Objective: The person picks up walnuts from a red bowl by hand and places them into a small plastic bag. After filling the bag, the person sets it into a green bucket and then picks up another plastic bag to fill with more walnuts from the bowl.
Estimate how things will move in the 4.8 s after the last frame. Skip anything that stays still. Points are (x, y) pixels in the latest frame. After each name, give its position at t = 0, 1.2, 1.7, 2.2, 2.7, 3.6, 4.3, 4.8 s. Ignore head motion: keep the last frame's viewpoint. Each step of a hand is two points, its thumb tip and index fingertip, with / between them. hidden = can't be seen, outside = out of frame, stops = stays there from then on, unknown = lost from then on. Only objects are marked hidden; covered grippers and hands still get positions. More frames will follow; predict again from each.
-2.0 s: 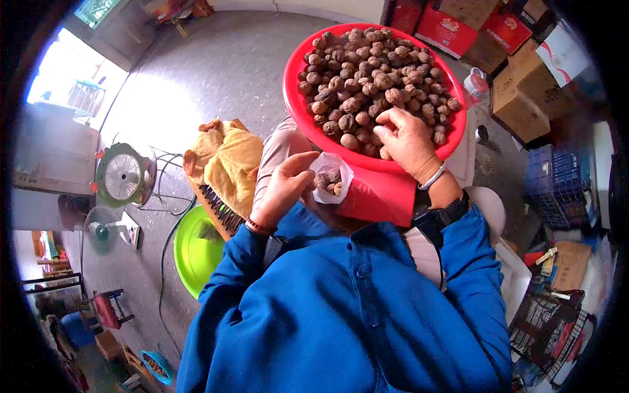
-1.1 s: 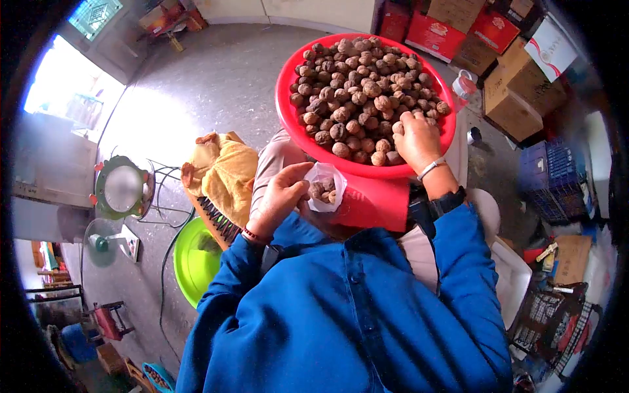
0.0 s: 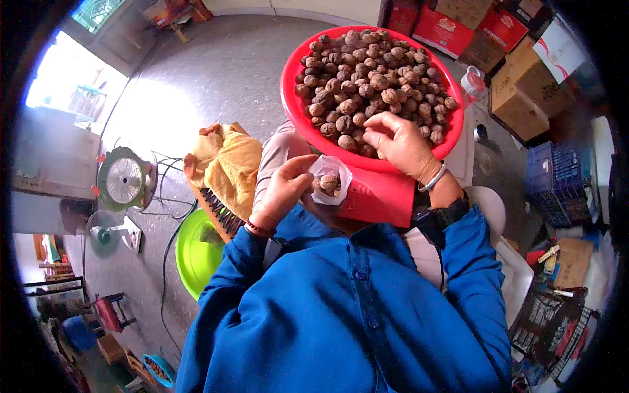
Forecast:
brown walnut: hidden (395, 144) (355, 153) (329, 182) (328, 182) hidden hidden hidden
tan walnut: (383, 152) (383, 152) (383, 152) (383, 152) (377, 150) (321, 173) stops
right hand: (367, 133)/(367, 124) (394, 139)/(399, 134) (356, 152)/(359, 148) (380, 139)/(380, 132) (381, 149)/(377, 146) (351, 161)/(350, 150) (390, 139)/(391, 133) (390, 135)/(392, 125)

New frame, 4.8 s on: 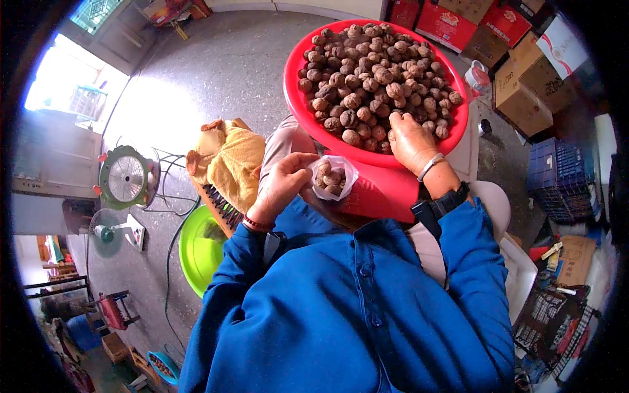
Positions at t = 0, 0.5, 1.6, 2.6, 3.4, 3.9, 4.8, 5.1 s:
small clear plastic bag of walnuts: (332, 178) (332, 178) (333, 181) (333, 187) (339, 184) (339, 185) (333, 184) (282, 175)
light brown walnut: (393, 136) (349, 153) (343, 178) hidden hidden hidden hidden hidden
left hand: (309, 169)/(318, 158) (311, 166)/(317, 155) (312, 177)/(319, 157) (320, 173)/(319, 166) (318, 176)/(315, 174) (329, 182)/(330, 172) (325, 178)/(322, 172) (264, 163)/(259, 158)
right hand: (394, 130)/(397, 119) (355, 155)/(355, 140) (355, 167)/(358, 168) (347, 184)/(358, 170) (367, 173)/(365, 169) (360, 174)/(360, 171) (346, 172)/(350, 166) (346, 155)/(353, 148)

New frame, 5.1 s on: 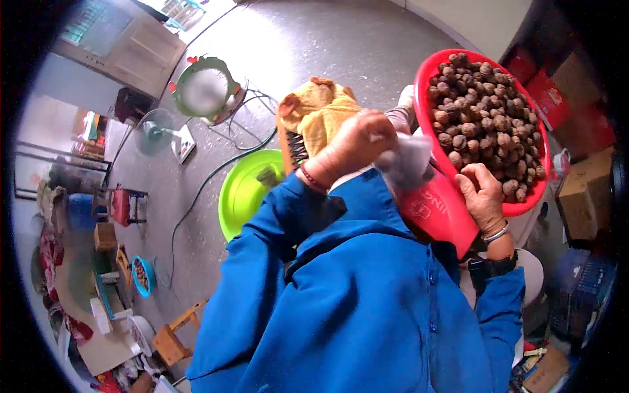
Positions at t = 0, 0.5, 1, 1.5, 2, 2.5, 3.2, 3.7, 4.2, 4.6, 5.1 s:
small clear plastic bag of walnuts: (405, 162) (261, 151) (265, 198) (266, 197) (269, 193) (278, 213) (272, 228) (273, 228) (272, 223) (267, 224) (262, 231)
left hand: (393, 142)/(391, 136) (244, 149)/(242, 149) (254, 192)/(251, 193) (256, 194)/(254, 195) (261, 189)/(260, 189) (267, 207)/(267, 207) (270, 228)/(268, 230) (270, 223)/(274, 226) (268, 215)/(270, 217) (260, 214)/(262, 216) (277, 224)/(280, 223)
right hand: (459, 174)/(467, 172) (458, 168)/(460, 167) (458, 164)/(459, 163) (456, 163)/(457, 161) (456, 162)/(457, 161) (455, 161)/(456, 160) (457, 162)/(458, 161) stops

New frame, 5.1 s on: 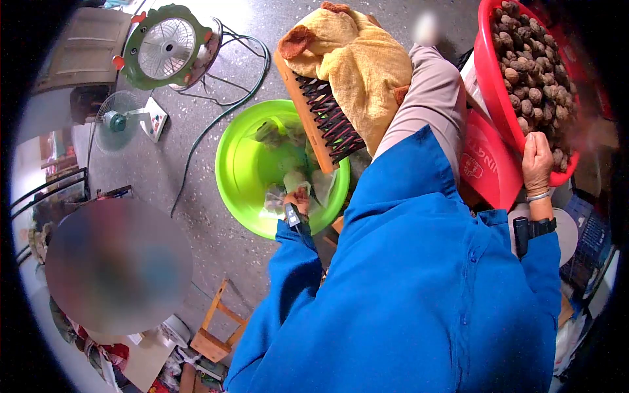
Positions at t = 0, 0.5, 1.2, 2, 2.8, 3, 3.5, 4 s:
left hand: (291, 187)/(294, 185) (295, 190)/(301, 191) (335, 98)/(338, 121) (279, 141)/(269, 136) (317, 192)/(309, 176) (317, 191)/(311, 180) (325, 148)/(318, 157) (457, 114)/(444, 126)
right hand: (532, 132)/(531, 136) (532, 132)/(530, 136) (540, 146)/(542, 152) (540, 154)/(541, 152) (538, 148)/(537, 148) (540, 151)/(540, 154) (543, 160)/(544, 161) (574, 269)/(575, 269)

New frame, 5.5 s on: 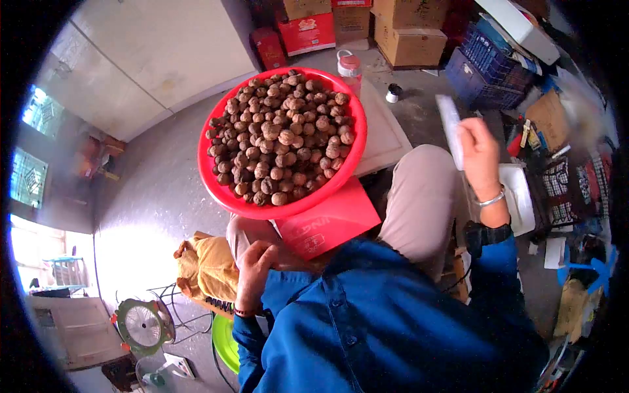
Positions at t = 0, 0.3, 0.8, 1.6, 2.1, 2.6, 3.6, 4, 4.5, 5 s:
clear zip bag with red print: (450, 130) (327, 181) (323, 201) (326, 214) (321, 231) (318, 235) (313, 233) (314, 234) (315, 234) (322, 234)
left hand: (274, 246)/(277, 248) (290, 237)/(291, 238) (295, 228)/(302, 229) (301, 233)/(302, 239) (288, 241)/(289, 242) (281, 246)/(279, 235) (277, 243)/(277, 245) (279, 243)/(279, 246) (296, 232)/(295, 235) (299, 229)/(298, 232)
right hand: (460, 129)/(462, 128) (333, 185)/(335, 185) (309, 229)/(310, 228) (309, 235)/(312, 232) (324, 137)/(330, 134) (340, 119)/(334, 111) (319, 148)/(316, 143) (307, 171)/(310, 161) (290, 228)/(302, 218) (299, 223)/(308, 220)

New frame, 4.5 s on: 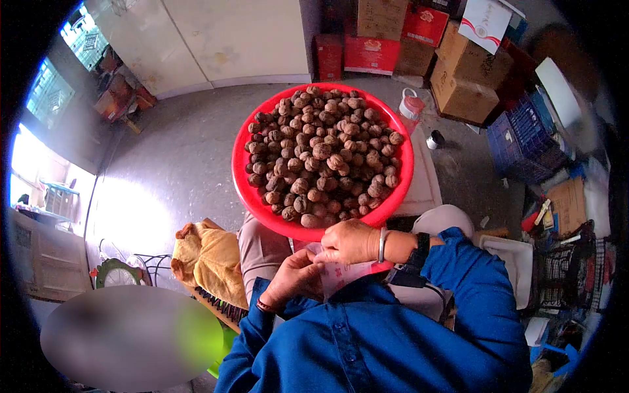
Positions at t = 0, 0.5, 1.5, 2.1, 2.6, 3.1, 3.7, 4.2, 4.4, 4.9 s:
clear zip bag with red print: (340, 269) (345, 271) (343, 273) (336, 270) (335, 268) (328, 263) stops
small brown walnut: hidden hidden hidden hidden hidden hidden hidden (358, 198) (357, 197) (394, 171)
left hand: (321, 261)/(318, 263) (324, 260)/(322, 262) (323, 259)/(323, 262) (324, 253)/(324, 259) (317, 256)/(314, 248) (294, 254)/(291, 251) (288, 252)/(288, 251) stops
right hand: (319, 258)/(331, 250) (327, 254)/(336, 253) (329, 253)/(332, 252) (334, 259)/(334, 259) (330, 254)/(332, 255) (333, 236)/(335, 234) (355, 206)/(357, 200) (360, 197)/(359, 188) (360, 197)/(355, 189) (398, 170)/(392, 166)

